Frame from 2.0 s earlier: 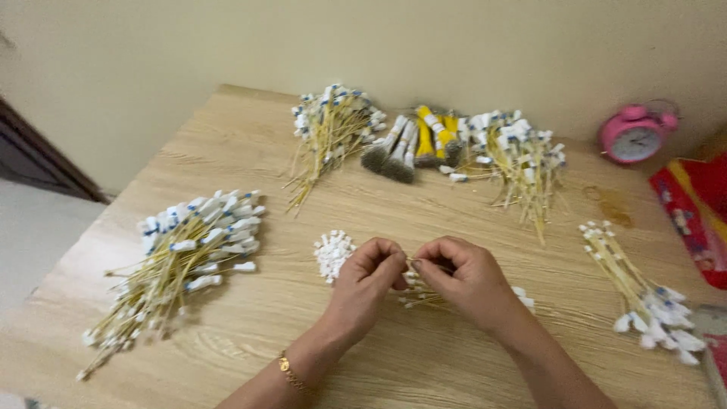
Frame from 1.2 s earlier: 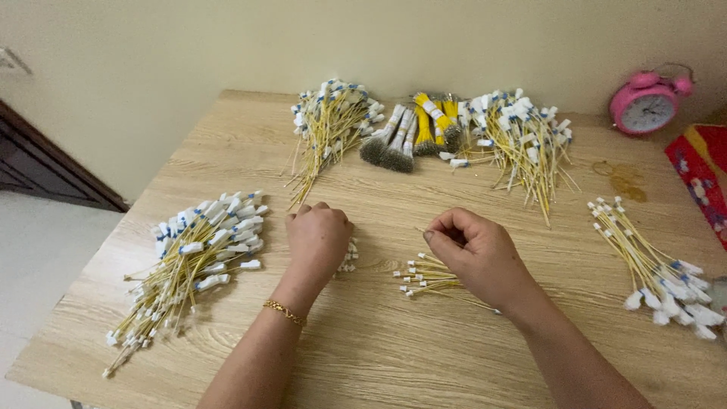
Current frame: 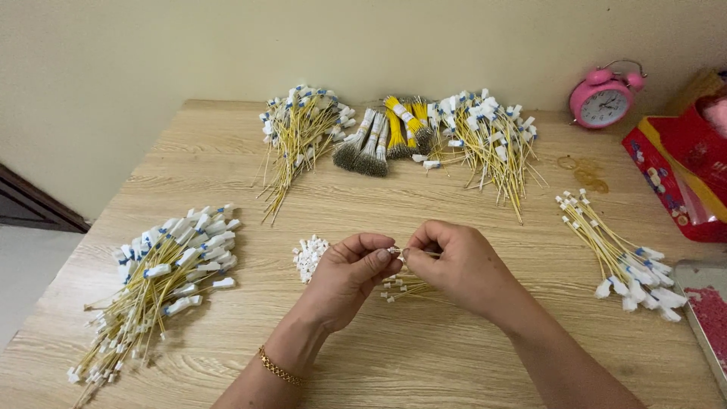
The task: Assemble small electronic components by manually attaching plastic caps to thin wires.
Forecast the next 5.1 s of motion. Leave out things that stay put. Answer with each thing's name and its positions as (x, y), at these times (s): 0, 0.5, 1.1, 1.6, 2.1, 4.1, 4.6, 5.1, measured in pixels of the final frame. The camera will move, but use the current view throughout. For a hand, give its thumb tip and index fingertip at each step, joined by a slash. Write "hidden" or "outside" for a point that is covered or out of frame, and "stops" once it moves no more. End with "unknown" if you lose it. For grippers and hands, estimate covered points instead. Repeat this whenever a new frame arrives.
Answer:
pile of small white plastic caps: (309, 257) (309, 257) (309, 257) (309, 257) (309, 257) (328, 262) (326, 231) (325, 207)
handful of tiny red plastic pieces: (710, 312) (710, 312) (710, 312) (710, 312) (710, 312) (710, 312) (710, 312) (693, 308)
left hand: (387, 254)/(391, 242) (388, 254)/(392, 243) (391, 255)/(393, 244) (390, 254)/(392, 246) (398, 256)/(399, 246) (352, 273)/(321, 224) unknown
right hand: (409, 261)/(414, 265) (408, 263)/(414, 269) (406, 261)/(408, 266) (404, 259)/(408, 265) (432, 255)/(428, 255) unknown

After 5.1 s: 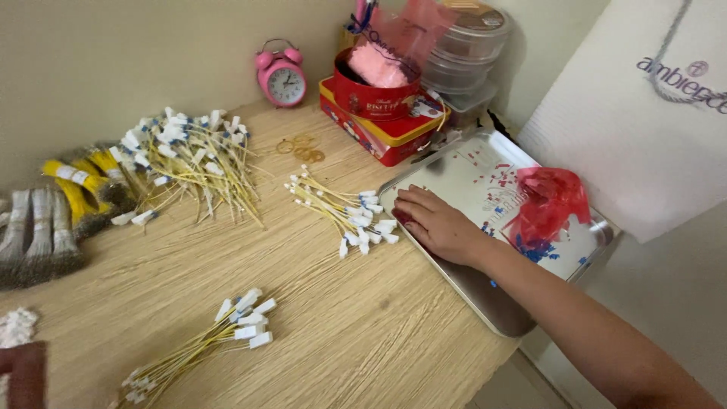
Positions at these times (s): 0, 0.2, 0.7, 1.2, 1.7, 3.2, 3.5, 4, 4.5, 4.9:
small bunch of yellow wires with white connectors: (207, 341) (207, 341) (207, 341) (204, 334) (134, 326) (77, 360) stops
handful of tiny red plastic pieces: (409, 214) (417, 212) (421, 205) (442, 177) (280, 254) (266, 285) (249, 292) stops
yellow wire with white connector: hidden hidden hidden hidden hidden (165, 318) (151, 318) (123, 330) (52, 375) (158, 379)
left hand: (51, 355)/(51, 345) (89, 363)/(86, 367) (120, 370)/(116, 369) (206, 368)/(176, 328) (132, 348)/(116, 334) (99, 408)/(96, 397) (80, 391)/(76, 381) (16, 385)/(21, 370) outside outside
right hand: (407, 223)/(395, 202) (404, 219)/(398, 211) (401, 200)/(417, 206) (423, 166)/(437, 189) (253, 254)/(282, 266) (239, 295)/(248, 289) (224, 282)/(232, 276) (196, 307)/(196, 299) (151, 373)/(136, 363) outside

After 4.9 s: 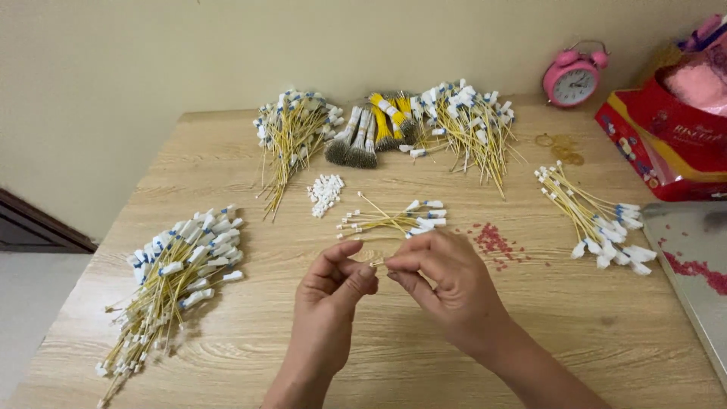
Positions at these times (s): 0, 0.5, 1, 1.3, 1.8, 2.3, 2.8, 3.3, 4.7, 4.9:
yellow wire with white connector: (418, 261) (425, 282) (419, 283) (420, 284) (413, 311) (399, 316) stops
yellow wire with white connector: (387, 215) (387, 215) (387, 215) (387, 215) (387, 215) (387, 215) (390, 220) (370, 208) (423, 280) (425, 281)
left hand: (366, 272)/(360, 247) (379, 282)/(375, 253) (373, 278)/(372, 251) (372, 281)/(371, 250) (367, 315)/(374, 285) (334, 213)/(334, 209) (352, 198)/(356, 199) (342, 190)/(343, 179) (383, 282)/(382, 257) (383, 283)/(383, 257)
right hand: (393, 277)/(390, 272) (393, 284)/(391, 281) (387, 285)/(380, 280) (395, 288)/(385, 280) (383, 314)/(375, 312) (474, 255)/(474, 250) (463, 247)/(474, 252) (436, 242)/(436, 229) (397, 283)/(392, 281) (398, 285)/(395, 281)

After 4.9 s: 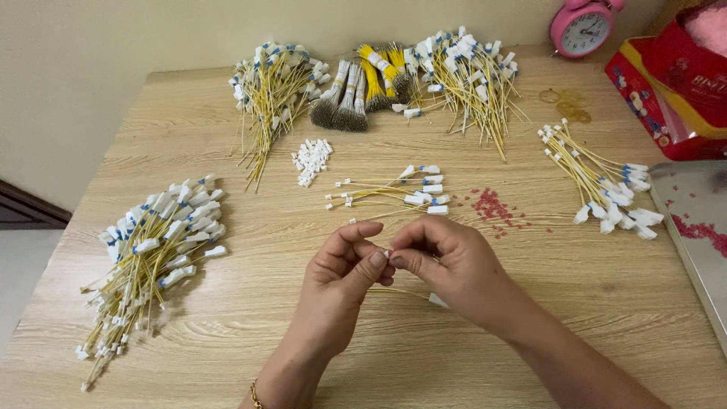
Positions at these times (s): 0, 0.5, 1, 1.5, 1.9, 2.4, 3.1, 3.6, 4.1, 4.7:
yellow wire with white connector: (426, 256) (430, 266) (419, 290) (398, 300) stops
yellow wire with white connector: (398, 212) (398, 212) (398, 212) (398, 212) (398, 212) (398, 209) (411, 232) (415, 245) (419, 252) (428, 265)
left hand: (380, 259)/(380, 230) (378, 262)/(377, 231) (377, 294)/(381, 258) (332, 241)/(335, 234) (356, 207)/(352, 200) (357, 225)/(353, 218) (359, 240)/(361, 228) (366, 258)/(361, 234) (373, 262)/(369, 234) (377, 264)/(372, 236)
right hand: (396, 261)/(393, 256) (400, 270)/(388, 264) (385, 292)/(382, 292) (463, 201)/(469, 197) (461, 203)/(469, 207) (471, 204)/(474, 192) (388, 255)/(387, 239) (389, 258)/(382, 249) (387, 263)/(383, 259) (399, 266)/(389, 262)

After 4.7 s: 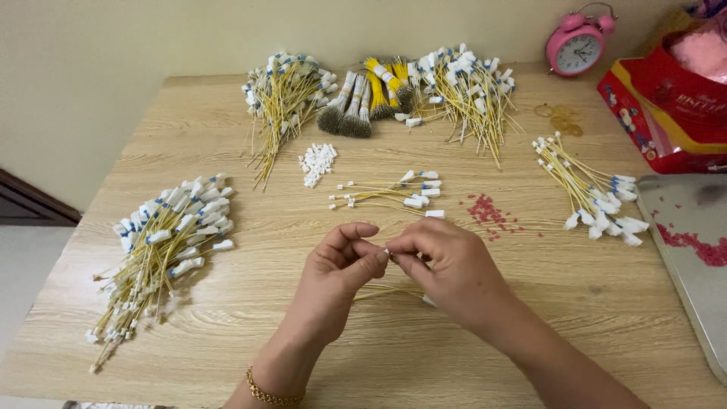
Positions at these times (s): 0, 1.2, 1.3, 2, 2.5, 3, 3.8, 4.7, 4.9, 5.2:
yellow wire with white connector: (427, 258) (427, 279) (426, 288) (428, 318) (407, 270) (369, 188) (361, 73) (490, 43) (513, 35) (408, 143)
left hand: (379, 258)/(375, 232) (376, 286)/(371, 248) (378, 295)/(370, 255) (373, 312)/(365, 267) (357, 261)/(354, 224) (327, 190)/(325, 162) (309, 81)/(305, 62) (412, 63)/(389, 22) (420, 63)/(404, 21) (336, 185)/(342, 166)
right hand: (400, 260)/(390, 255) (399, 295)/(392, 282) (396, 304)/(392, 287) (389, 330)/(380, 327) (370, 265)/(359, 264) (335, 183)/(324, 180) (318, 55)/(306, 49) (440, 58)/(432, 61) (443, 22)/(451, 32) (446, 161)/(420, 164)

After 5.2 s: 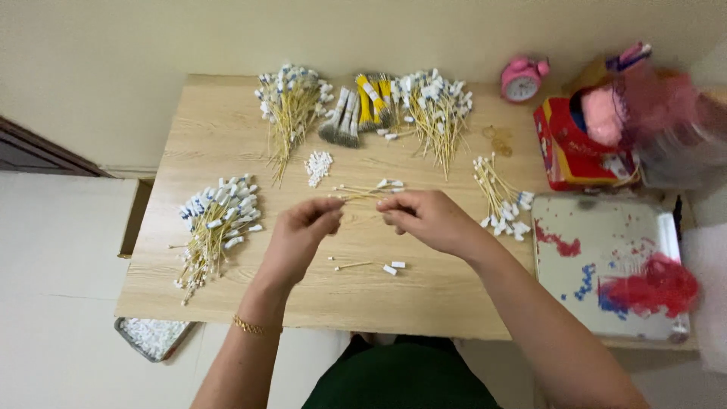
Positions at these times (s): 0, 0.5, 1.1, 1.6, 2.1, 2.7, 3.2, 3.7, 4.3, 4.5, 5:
yellow wire with white connector: (378, 200) (363, 256) (366, 279) (366, 279) (366, 279) (366, 279) (366, 279) (366, 279) (366, 279) (366, 279) hidden
yellow wire with white connector: hidden hidden hidden (362, 190) (359, 184) (329, 179) (317, 195) (275, 221) (192, 235) (183, 234) (184, 230)
left hand: (341, 218)/(343, 203) (328, 264)/(327, 259) (331, 239)/(323, 234) (337, 188)/(335, 191) (336, 192)/(334, 186) (299, 186)/(300, 174) (290, 198)/(284, 176) (242, 222)/(242, 196) (164, 225)/(172, 197) (155, 226)/(165, 199) (151, 233)/(160, 209)
right hand: (394, 216)/(383, 213) (411, 200)/(410, 195) (413, 204)/(420, 205) (431, 188)/(425, 183) (389, 186)/(387, 185) (321, 186)/(323, 175) (288, 192)/(282, 190) (247, 226)/(247, 213) (169, 232)/(170, 225) (163, 232)/(164, 226) (174, 238)/(170, 232)

